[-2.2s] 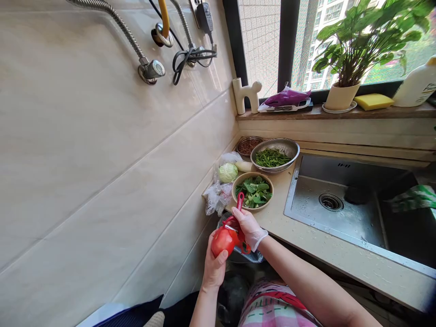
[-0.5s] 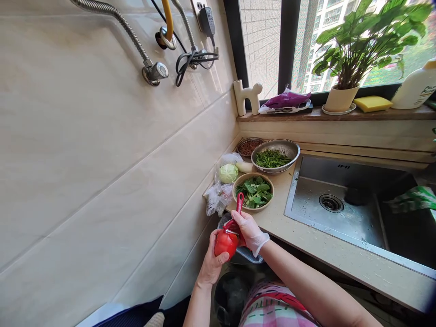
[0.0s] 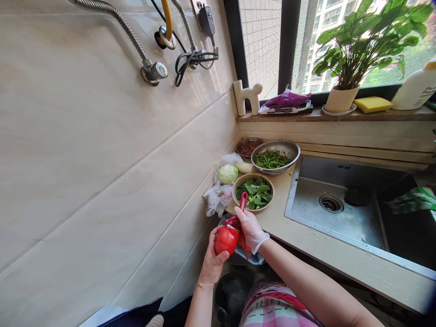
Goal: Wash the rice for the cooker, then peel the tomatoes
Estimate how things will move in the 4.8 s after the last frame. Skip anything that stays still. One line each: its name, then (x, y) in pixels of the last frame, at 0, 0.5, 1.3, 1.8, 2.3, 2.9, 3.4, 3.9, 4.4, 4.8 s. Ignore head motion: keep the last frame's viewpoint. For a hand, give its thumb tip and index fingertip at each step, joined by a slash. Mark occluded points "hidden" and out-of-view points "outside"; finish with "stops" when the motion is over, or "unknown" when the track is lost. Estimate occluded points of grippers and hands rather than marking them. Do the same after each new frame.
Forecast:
left hand: (226, 253)/(222, 229) (230, 243)/(220, 229) (227, 249)/(220, 228) (225, 240)/(223, 226) (225, 246)/(222, 228) (231, 243)/(223, 227) (233, 252)/(224, 229) (233, 242)/(224, 222) stops
right hand: (234, 206)/(236, 215) (230, 213)/(228, 220) (232, 207)/(233, 216) (231, 211)/(230, 219) (232, 206)/(234, 215) (229, 210)/(228, 220) (233, 207)/(235, 215) stops

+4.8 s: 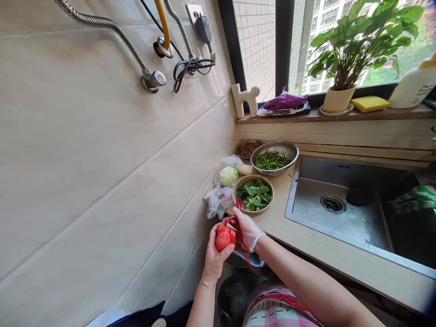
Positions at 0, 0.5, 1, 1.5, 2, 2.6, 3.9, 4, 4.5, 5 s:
red tomato: (225, 238) (229, 240) (228, 239) (227, 236) (226, 235) (239, 269) (238, 256) (238, 255) (242, 257) (238, 249)
red vegetable peeler: (236, 213) (236, 212) (236, 209) (237, 210) (243, 223) (247, 227) (258, 234) (256, 230) (250, 233) (269, 225)
left hand: (231, 243)/(222, 224) (228, 236)/(226, 225) (230, 242)/(224, 225) (234, 240)/(223, 227) (229, 229)/(222, 228) (239, 265)/(239, 258) (236, 251)/(236, 243) (237, 257)/(237, 244) (244, 264)/(244, 245) (241, 243)/(239, 241)
right hand: (233, 207)/(232, 217) (229, 210)/(230, 218) (230, 207)/(232, 214) (230, 215)/(231, 218) (237, 226)/(237, 223) (240, 233)/(239, 228) (251, 235)/(251, 234) (251, 232)/(249, 232) (246, 235)/(244, 233) (261, 223)/(262, 227)

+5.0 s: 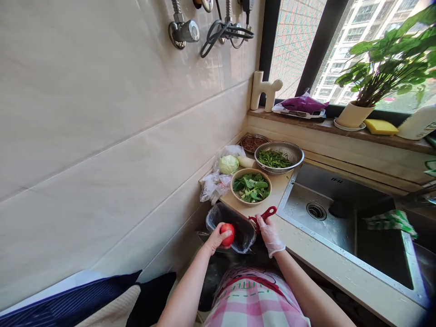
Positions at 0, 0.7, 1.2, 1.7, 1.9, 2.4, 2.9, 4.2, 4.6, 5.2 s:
red tomato: (227, 234) (231, 235) (233, 242) (233, 243) (233, 243) (233, 237) stops
red vegetable peeler: (263, 217) (251, 213) (246, 216) (246, 215) (246, 216) (248, 213) (247, 213) (244, 210) (250, 207) (247, 212)
left hand: (232, 229)/(229, 227) (236, 238)/(232, 222) (239, 245)/(236, 227) (239, 249)/(237, 230) (239, 250)/(237, 229) (240, 246)/(234, 224) (240, 248)/(232, 225) (241, 249)/(232, 225) (243, 246)/(229, 219) (238, 244)/(228, 221)
right hand: (257, 215)/(255, 218) (245, 213)/(244, 219) (240, 215)/(240, 223) (240, 212)/(242, 222) (241, 209)/(242, 220) (243, 208)/(243, 218) (243, 205)/(244, 215) (241, 202)/(243, 215) (246, 202)/(246, 213) (242, 204)/(241, 216)

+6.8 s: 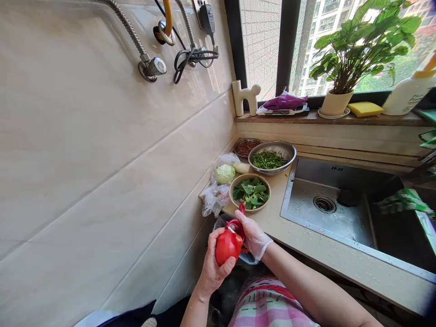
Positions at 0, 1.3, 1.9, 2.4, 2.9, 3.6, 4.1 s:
left hand: (232, 257)/(224, 232) (233, 253)/(220, 229) (229, 246)/(222, 226) (228, 262)/(219, 230) (223, 243)/(221, 224) (229, 253)/(217, 230) (222, 246)/(220, 224)
right hand: (234, 209)/(234, 223) (233, 206)/(234, 218) (234, 211)/(233, 221) (233, 206)/(234, 217) (230, 214)/(228, 224) (235, 204)/(235, 214) (232, 211)/(230, 221)

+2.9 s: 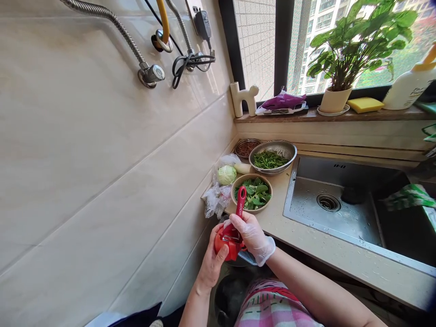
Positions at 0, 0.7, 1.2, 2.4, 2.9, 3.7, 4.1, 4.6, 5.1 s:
left hand: (225, 244)/(223, 225) (231, 253)/(219, 230) (225, 246)/(221, 224) (228, 249)/(223, 227) (233, 263)/(222, 231) (232, 253)/(224, 229) (232, 255)/(217, 231) (225, 248)/(224, 227) (227, 246)/(224, 224)
right hand: (230, 214)/(229, 224) (236, 205)/(237, 215) (233, 211)/(232, 222) (231, 216)/(231, 227) (231, 210)/(235, 221) (232, 215)/(232, 226) (233, 209)/(234, 219) (228, 214)/(229, 223) (232, 213)/(232, 222)

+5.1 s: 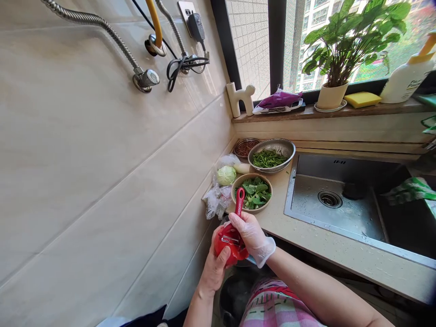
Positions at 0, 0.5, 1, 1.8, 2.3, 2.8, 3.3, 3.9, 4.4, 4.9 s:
left hand: (227, 247)/(224, 225) (227, 253)/(214, 228) unknown

